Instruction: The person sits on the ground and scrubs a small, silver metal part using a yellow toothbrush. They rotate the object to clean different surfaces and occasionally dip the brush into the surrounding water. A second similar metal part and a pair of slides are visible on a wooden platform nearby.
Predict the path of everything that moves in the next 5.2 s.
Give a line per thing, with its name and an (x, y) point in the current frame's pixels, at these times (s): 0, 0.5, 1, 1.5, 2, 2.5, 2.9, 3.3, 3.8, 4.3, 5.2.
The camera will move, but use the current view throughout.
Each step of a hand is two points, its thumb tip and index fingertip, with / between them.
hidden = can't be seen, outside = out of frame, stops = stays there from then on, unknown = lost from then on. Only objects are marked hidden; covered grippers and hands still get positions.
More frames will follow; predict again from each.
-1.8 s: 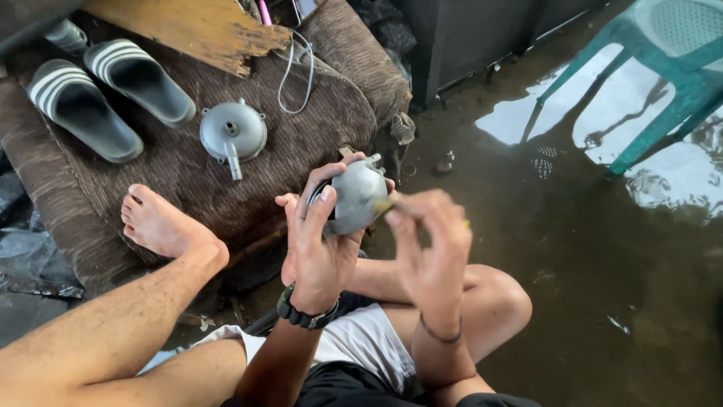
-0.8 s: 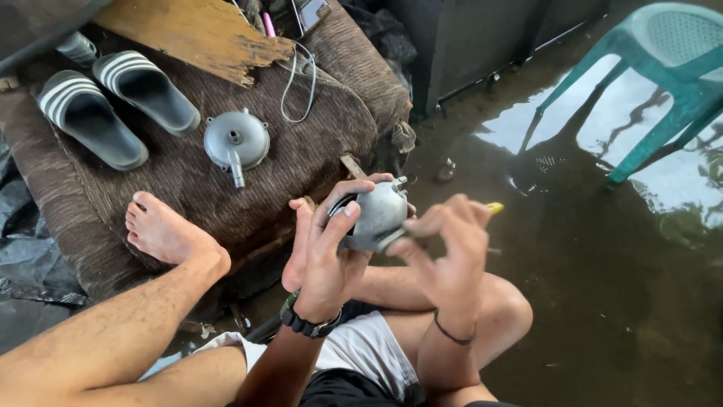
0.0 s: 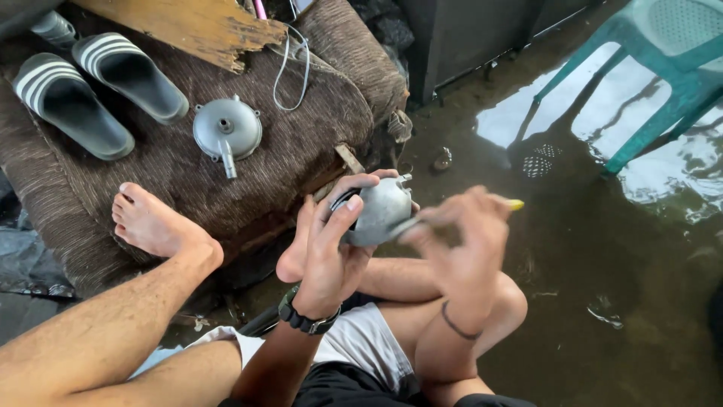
yellow toothbrush: (454, 217) (467, 211) (452, 216) (441, 225) (467, 217) (468, 219) (452, 222) (469, 210) (457, 217) (450, 221) (465, 214)
left hand: (361, 199)/(379, 185) (366, 201)/(385, 190) (365, 200)/(381, 184) (363, 200)/(379, 185) (364, 201)/(386, 189) (368, 200)/(391, 188) (365, 198)/(386, 183) (369, 197)/(391, 185) (373, 199)/(394, 186) (367, 196)/(390, 182) (366, 198)/(386, 185)
right hand: (399, 229)/(429, 226) (420, 224)/(443, 218) (396, 233)/(426, 225) (387, 246)/(418, 243) (407, 219)/(443, 224) (407, 232)/(440, 230) (394, 244)/(426, 233) (419, 222)/(450, 220) (402, 235)/(436, 224) (396, 242)/(427, 231) (409, 231)/(440, 222)

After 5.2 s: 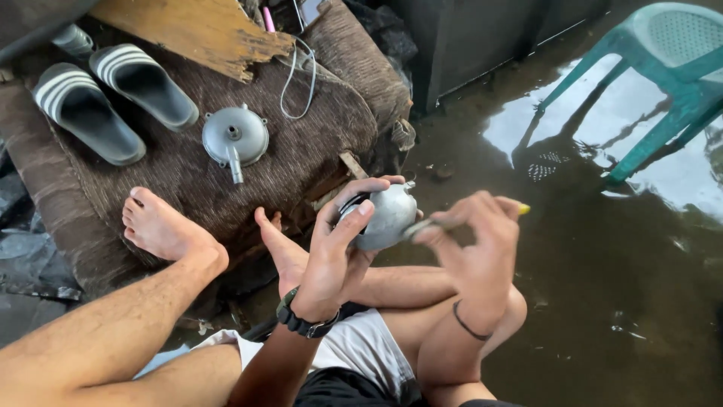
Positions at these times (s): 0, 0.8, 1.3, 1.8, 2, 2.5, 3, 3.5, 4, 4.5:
yellow toothbrush: (465, 219) (466, 217) (447, 224) (443, 230) (465, 221) (467, 218) (472, 211) (470, 213) (460, 218) (451, 223)
right hand: (410, 235)/(441, 228) (413, 231)/(443, 228) (390, 245)/(424, 239) (388, 251)/(416, 247) (403, 231)/(440, 234) (413, 229)/(446, 227) (423, 221)/(452, 220) (420, 224)/(448, 223) (402, 230)/(438, 227) (396, 244)/(432, 236)

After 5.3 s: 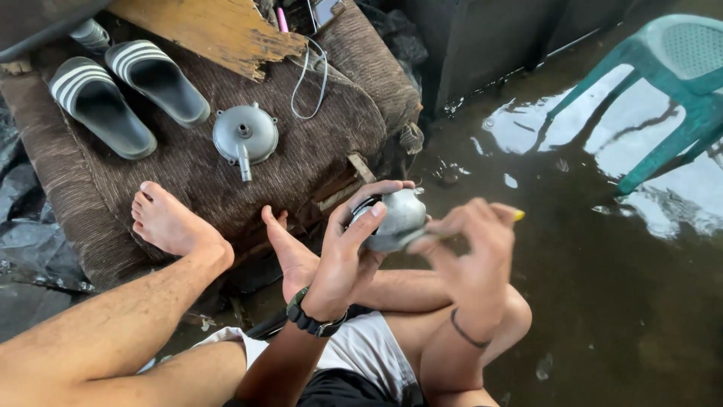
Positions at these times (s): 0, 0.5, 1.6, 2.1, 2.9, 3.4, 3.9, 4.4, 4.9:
yellow toothbrush: (460, 227) (453, 230) (458, 227) (454, 231) (457, 229) (453, 233) (472, 224) stops
right hand: (404, 246)/(440, 240) (398, 248)/(432, 243) (397, 246)/(435, 241) (399, 249)/(432, 246) (400, 248)/(432, 240) (394, 252)/(424, 244) (412, 227)/(447, 232) (423, 230)/(452, 231) (419, 236)/(448, 231)

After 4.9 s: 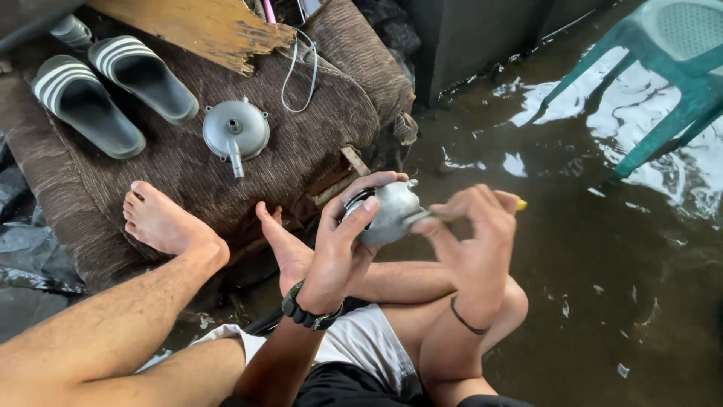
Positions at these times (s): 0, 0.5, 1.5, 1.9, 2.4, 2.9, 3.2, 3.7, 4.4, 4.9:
yellow toothbrush: (463, 211) (458, 214) (447, 222) (452, 216) (435, 225) (445, 225) (439, 230) (458, 223) (454, 221) (445, 228)
right hand: (411, 227)/(440, 221) (400, 223)/(437, 219) (388, 239)/(420, 234) (396, 230)/(428, 222) (382, 243)/(420, 236) (391, 244)/(428, 238) (387, 242)/(420, 243) (399, 222)/(435, 232) (398, 227)/(435, 231) (395, 240)/(428, 243)

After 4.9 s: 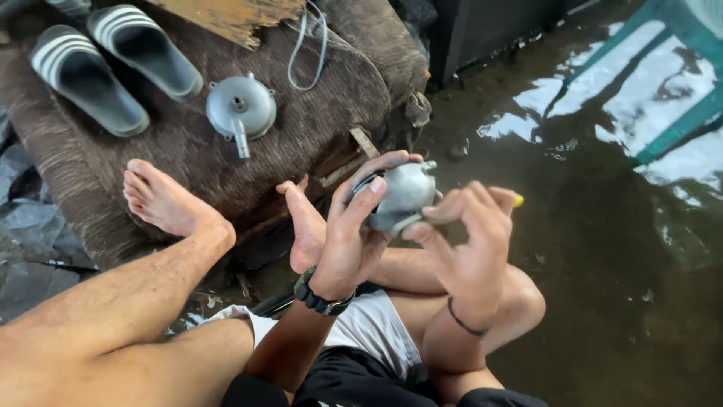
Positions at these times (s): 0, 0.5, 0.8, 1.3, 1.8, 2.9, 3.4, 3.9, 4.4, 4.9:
rounded silver metal housing: (400, 197) (459, 167) (450, 154) (357, 140) (345, 123) (424, 180) (423, 187) stops
yellow toothbrush: (456, 213) (510, 196) (550, 205) (418, 161) (409, 131) (496, 187) (490, 195) (497, 193) (490, 196) (482, 200)
left hand: (381, 179)/(406, 154) (441, 150)/(468, 134) (425, 136)/(463, 121) (331, 120)/(364, 108) (325, 106)/(353, 96) (406, 163)/(425, 145) (397, 170)/(420, 159) (404, 175)/(422, 163) (403, 174)/(419, 163) (403, 176)/(415, 166)
right hand: (403, 225)/(437, 228) (483, 197)/(478, 202) (463, 182)/(511, 210) (347, 166)/(388, 183) (341, 153)/(378, 160) (439, 189)/(465, 211) (461, 186)/(468, 214) (463, 176)/(476, 201) (457, 184)/(469, 206) (443, 186)/(459, 216)

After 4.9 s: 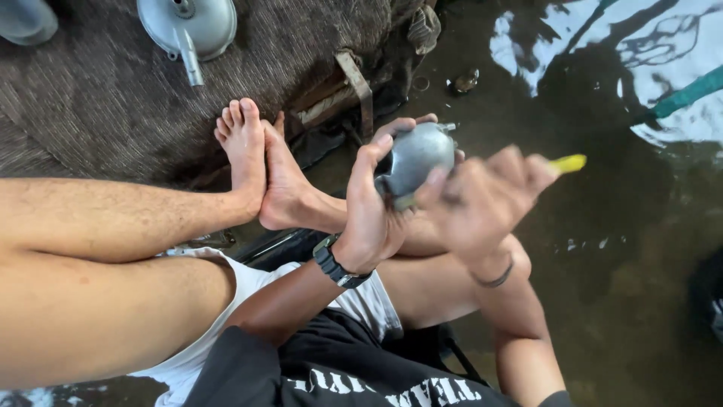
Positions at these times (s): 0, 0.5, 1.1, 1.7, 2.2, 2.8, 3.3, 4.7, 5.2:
rounded silver metal housing: (418, 162) (421, 165) (422, 165) (418, 159) (433, 174) (436, 176) (424, 175) (230, 137) (181, 153)
yellow toothbrush: (490, 183) (488, 186) (520, 180) (521, 179) (527, 182) (532, 185) (522, 183) (378, 77) (256, 112)
left hand: (393, 141)/(411, 127) (392, 144)/(415, 134) (394, 146)/(416, 134) (385, 140)/(411, 126) (409, 161)/(434, 152) (414, 173)/(437, 165) (396, 167)/(422, 157) (160, 129)/(221, 57) (124, 151)/(149, 95)
right hand: (444, 162)/(458, 199) (443, 167)/(457, 208) (480, 155)/(487, 197) (480, 151)/(488, 197) (491, 161)/(508, 191) (522, 162)/(512, 205) (516, 160)/(504, 204) (270, 100)/(327, 148) (162, 92)/(249, 161)

